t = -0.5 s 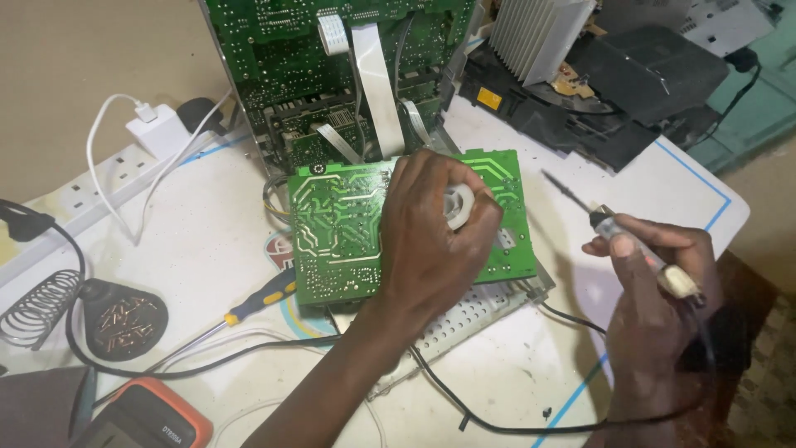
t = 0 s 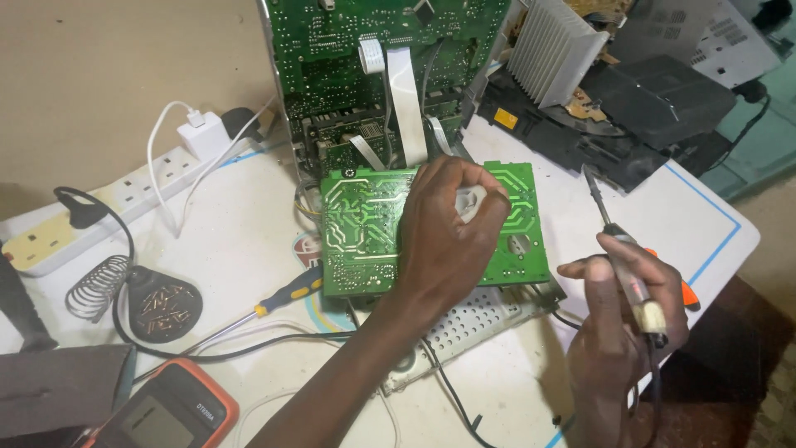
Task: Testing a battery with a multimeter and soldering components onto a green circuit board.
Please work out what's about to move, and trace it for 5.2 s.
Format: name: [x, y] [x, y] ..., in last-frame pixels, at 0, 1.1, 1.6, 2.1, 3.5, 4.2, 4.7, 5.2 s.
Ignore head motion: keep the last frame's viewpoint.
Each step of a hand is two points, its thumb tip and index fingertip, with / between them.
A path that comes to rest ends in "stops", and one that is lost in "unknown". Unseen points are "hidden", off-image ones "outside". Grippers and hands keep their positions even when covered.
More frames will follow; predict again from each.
soldering iron: [619, 249] [620, 252] [556, 238] [516, 264] [507, 291] [502, 300] stops
white solder wire spool: [469, 204] [473, 256] [300, 251] [300, 277] [333, 301] stops
left hand: [493, 199]/[494, 200] [540, 294]/[520, 280] [358, 243]/[342, 252] [348, 260]/[332, 271] [375, 280]/[357, 291] stops
right hand: [599, 262]/[608, 242] [578, 283]/[617, 268] [573, 259]/[571, 229] [549, 275]/[533, 265] [515, 296]/[529, 296] [509, 300]/[524, 299] stops

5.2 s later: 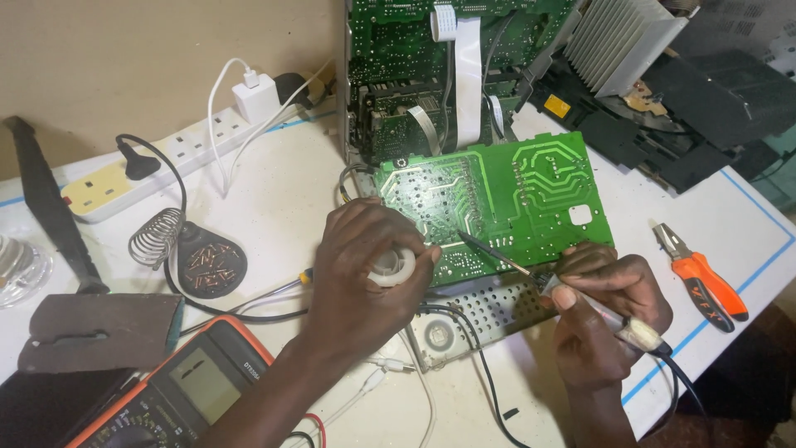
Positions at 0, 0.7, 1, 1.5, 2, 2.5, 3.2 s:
right hand: [567, 291]/[585, 290] [564, 280]/[576, 282] [565, 281]/[577, 283] [554, 289]/[573, 284] [549, 289]/[572, 285] [546, 289]/[571, 286] [563, 295]/[583, 292]

